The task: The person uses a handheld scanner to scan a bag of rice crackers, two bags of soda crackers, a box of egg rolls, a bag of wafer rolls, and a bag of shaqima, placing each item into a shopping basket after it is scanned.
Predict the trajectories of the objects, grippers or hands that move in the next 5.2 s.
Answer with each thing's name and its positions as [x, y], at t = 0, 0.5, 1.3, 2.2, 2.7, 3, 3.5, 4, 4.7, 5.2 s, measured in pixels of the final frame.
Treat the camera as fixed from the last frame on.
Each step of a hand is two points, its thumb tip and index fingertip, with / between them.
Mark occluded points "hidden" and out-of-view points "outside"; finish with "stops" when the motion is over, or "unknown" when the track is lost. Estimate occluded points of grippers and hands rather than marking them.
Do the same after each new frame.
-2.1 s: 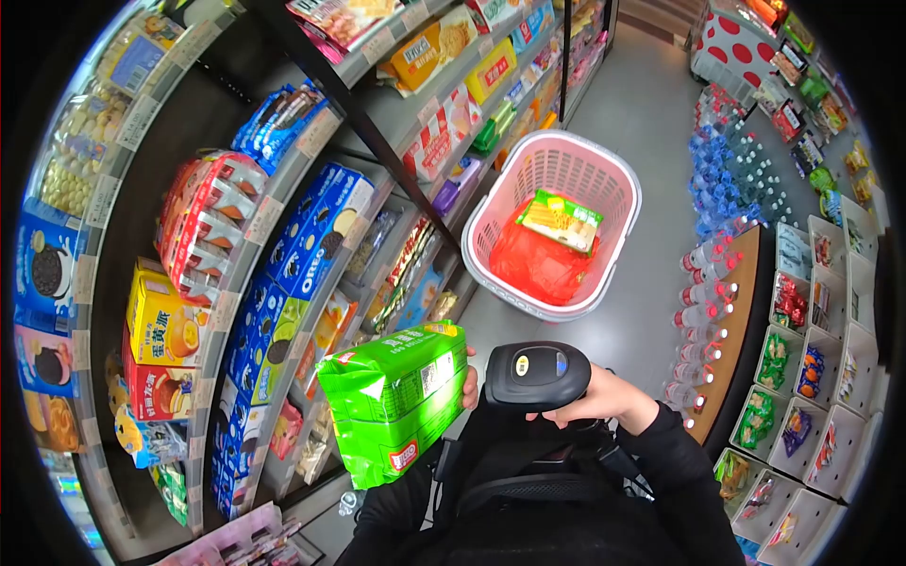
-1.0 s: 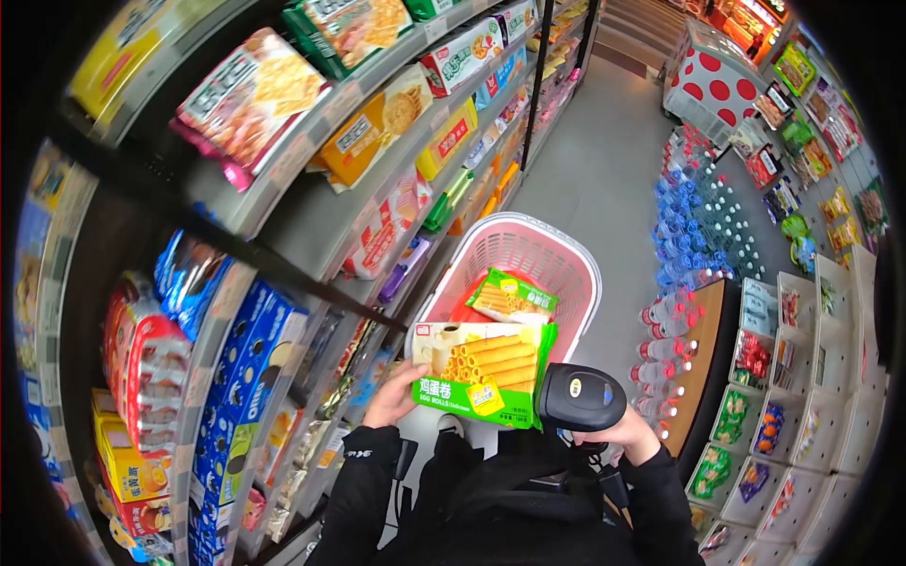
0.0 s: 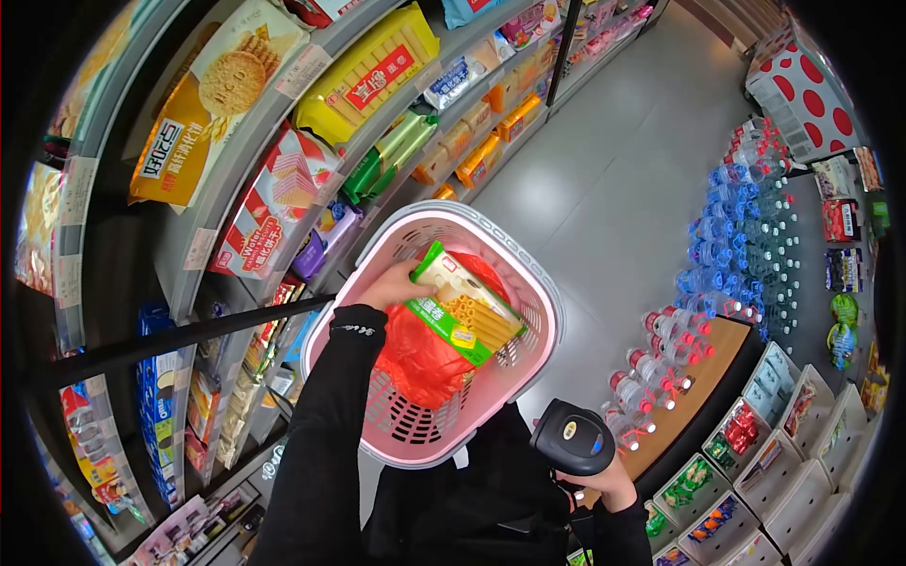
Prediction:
black handheld barcode scanner: [575, 439] [559, 442] [354, 551] [265, 542] [263, 474] [253, 479] [240, 504] [260, 505] [316, 477] [335, 453]
green egg roll pack: [466, 304] [458, 304] [444, 321] stops
left hand: [435, 292]/[429, 270] [441, 322]/[431, 299] [306, 524]/[305, 509] [289, 524]/[286, 515] [274, 456]/[273, 447] [267, 467]/[268, 459] [247, 493]/[247, 485] [258, 483]/[260, 476] [282, 433]/[283, 423] [276, 393]/[271, 395]
right hand: [555, 478]/[568, 422] [542, 484]/[553, 431] outside/[357, 549] [284, 561]/[270, 545] [275, 497]/[274, 483] [263, 497]/[263, 486] [249, 521]/[252, 513] [267, 521]/[264, 511] [316, 493]/[318, 487] [333, 469]/[333, 462]

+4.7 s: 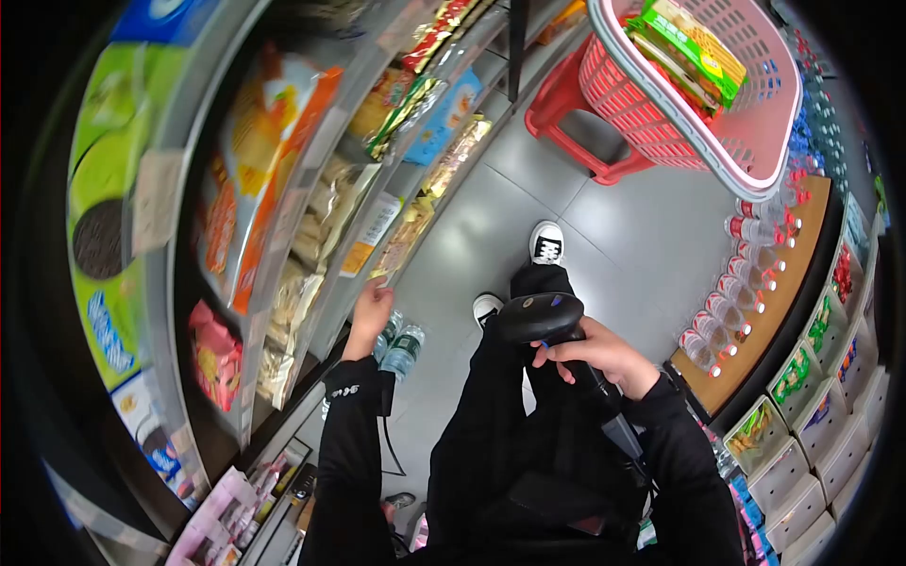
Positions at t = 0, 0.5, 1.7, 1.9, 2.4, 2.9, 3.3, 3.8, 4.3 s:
black handheld barcode scanner: [541, 320] [561, 262] [533, 255] [534, 257] [543, 286] [556, 534] outside outside outside
white and lime scallion egg roll pack: [371, 233] [378, 223] [378, 232] [376, 232] [433, 286] [344, 469] [312, 532] [307, 549] [311, 526]
left hand: [392, 294]/[388, 281] [374, 229]/[360, 240] [373, 240]/[351, 237] [377, 249]/[356, 246] [416, 310]/[389, 285] [306, 488]/[397, 454] [283, 559]/[364, 554] outside [289, 546]/[376, 547]
right hand: [552, 355]/[540, 347] [571, 291]/[557, 286] [543, 285]/[528, 271] [543, 285]/[529, 273] [555, 329]/[538, 292] outside/[546, 512] outside outside outside

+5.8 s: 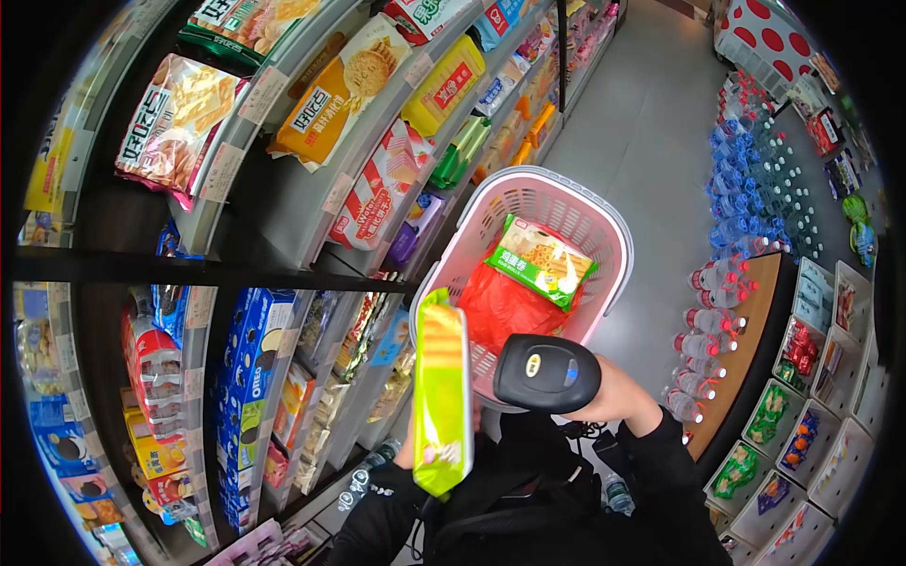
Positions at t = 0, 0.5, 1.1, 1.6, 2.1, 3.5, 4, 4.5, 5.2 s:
black handheld barcode scanner: [546, 375] [609, 362] [552, 406] [431, 454] [399, 471] [452, 405] [444, 409] [430, 425] [356, 520]
white and lime scallion egg roll pack: [442, 392] [532, 272] [544, 257] stops
white and lime scallion egg roll pack: hidden hidden hidden hidden hidden [348, 376] [359, 384] [376, 419] [343, 488]
left hand: [424, 378]/[463, 374] [505, 271]/[517, 268] [507, 284]/[511, 284] [362, 442]/[370, 432] [358, 462]/[365, 457] [335, 394]/[330, 391] [340, 399]/[344, 397] [363, 441]/[367, 436] [317, 509]/[326, 481]
right hand: [557, 414]/[544, 371] [597, 394]/[602, 365] [542, 435]/[549, 405] [434, 480]/[432, 462] [402, 489]/[397, 474] [451, 421]/[452, 408] [446, 426]/[443, 417] [431, 445]/[429, 429] [363, 544]/[350, 512]

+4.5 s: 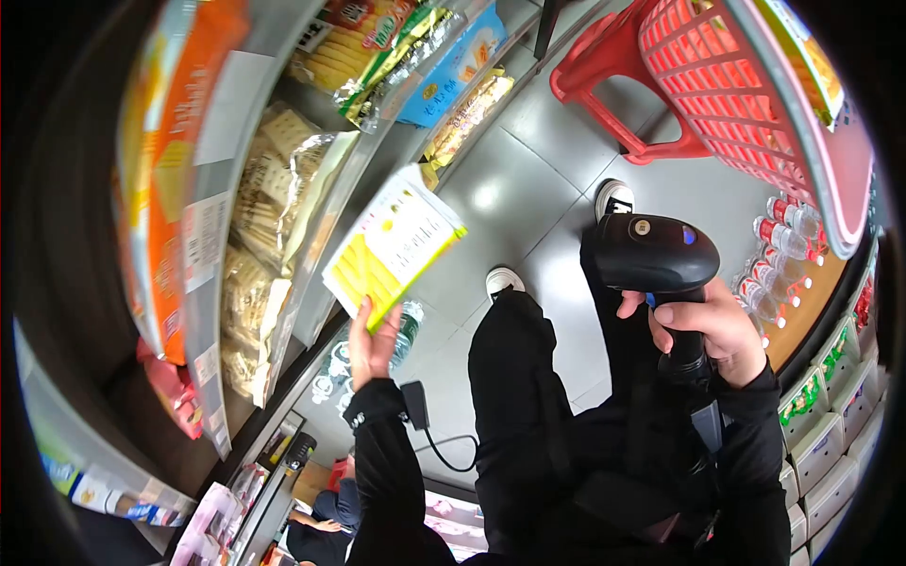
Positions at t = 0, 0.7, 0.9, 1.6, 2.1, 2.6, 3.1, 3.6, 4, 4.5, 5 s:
white and lime scallion egg roll pack: [392, 246] [449, 538] outside hidden hidden hidden hidden hidden hidden hidden hidden
left hand: [365, 299]/[371, 286] outside/[310, 531] outside unknown

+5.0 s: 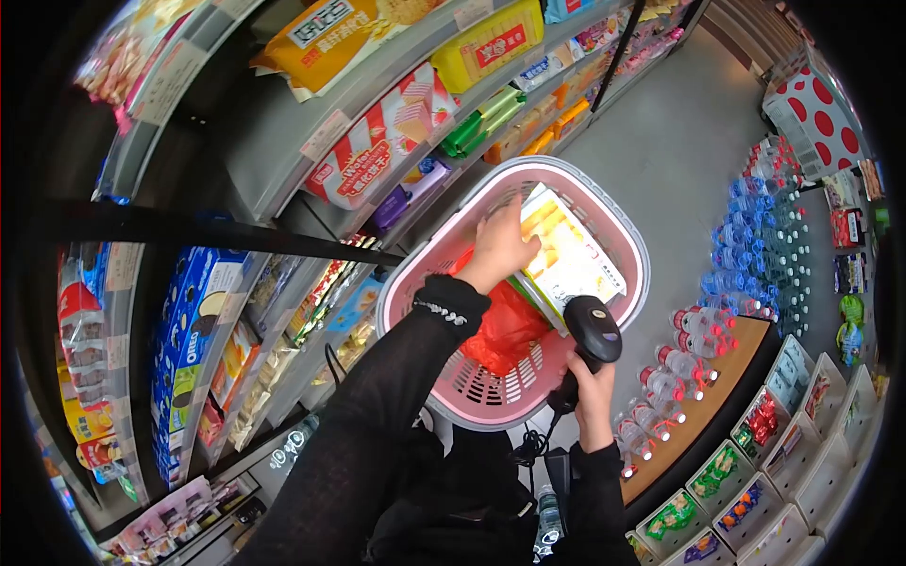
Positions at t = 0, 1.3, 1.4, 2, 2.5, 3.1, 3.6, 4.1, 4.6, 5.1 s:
black handheld barcode scanner: [592, 331] [274, 545] [272, 544] [305, 529] [355, 474] [412, 434] [420, 426] [414, 424] [403, 438] [339, 545]
light blue wafer roll pack: [354, 307] [354, 307] [354, 307] [354, 307] [354, 307] [354, 307] [365, 293] [365, 300] [372, 373] [292, 492]
left hand: [534, 237]/[514, 195] [260, 525]/[260, 516] [257, 531]/[256, 524] [300, 496]/[300, 489] [319, 423]/[320, 412] [352, 343]/[333, 328] [354, 315]/[340, 307] [357, 321]/[345, 303] [363, 397]/[355, 378] [278, 502]/[310, 493]
right hand: [569, 354]/[575, 348] [291, 563]/[280, 548] [291, 563]/[280, 549] [319, 552]/[313, 535] [356, 497]/[355, 483] [414, 458]/[412, 434] [422, 448]/[422, 416] [415, 446]/[412, 417] [401, 463]/[401, 435] [343, 565]/[334, 532]

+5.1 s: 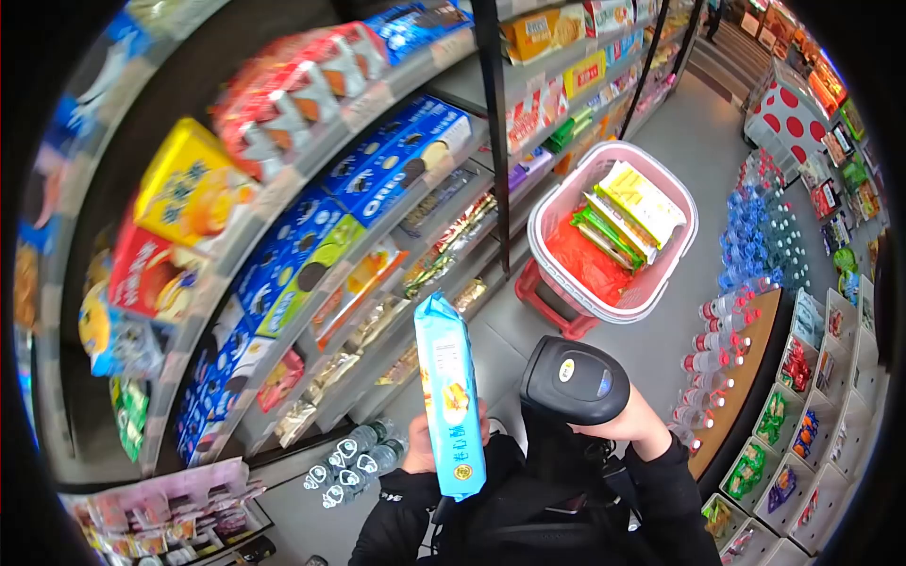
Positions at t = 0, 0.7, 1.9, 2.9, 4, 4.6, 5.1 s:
black handheld barcode scanner: [575, 382] [476, 513] [640, 294] [680, 246] [627, 310] [486, 415] [475, 401]
light blue wafer roll pack: [450, 395] [399, 473] [553, 297] [594, 251] [587, 261] stops
left hand: [433, 407]/[473, 396] [364, 479]/[396, 452] [520, 292]/[541, 297] [588, 249]/[586, 268] [512, 299]/[518, 289] [383, 453]/[392, 442] [418, 405]/[425, 398]
right hand: [572, 428]/[569, 361] [505, 544]/[491, 516] [659, 329]/[635, 291] [681, 266]/[677, 256] [626, 342]/[620, 324] [494, 444]/[493, 434] [483, 421]/[471, 415]

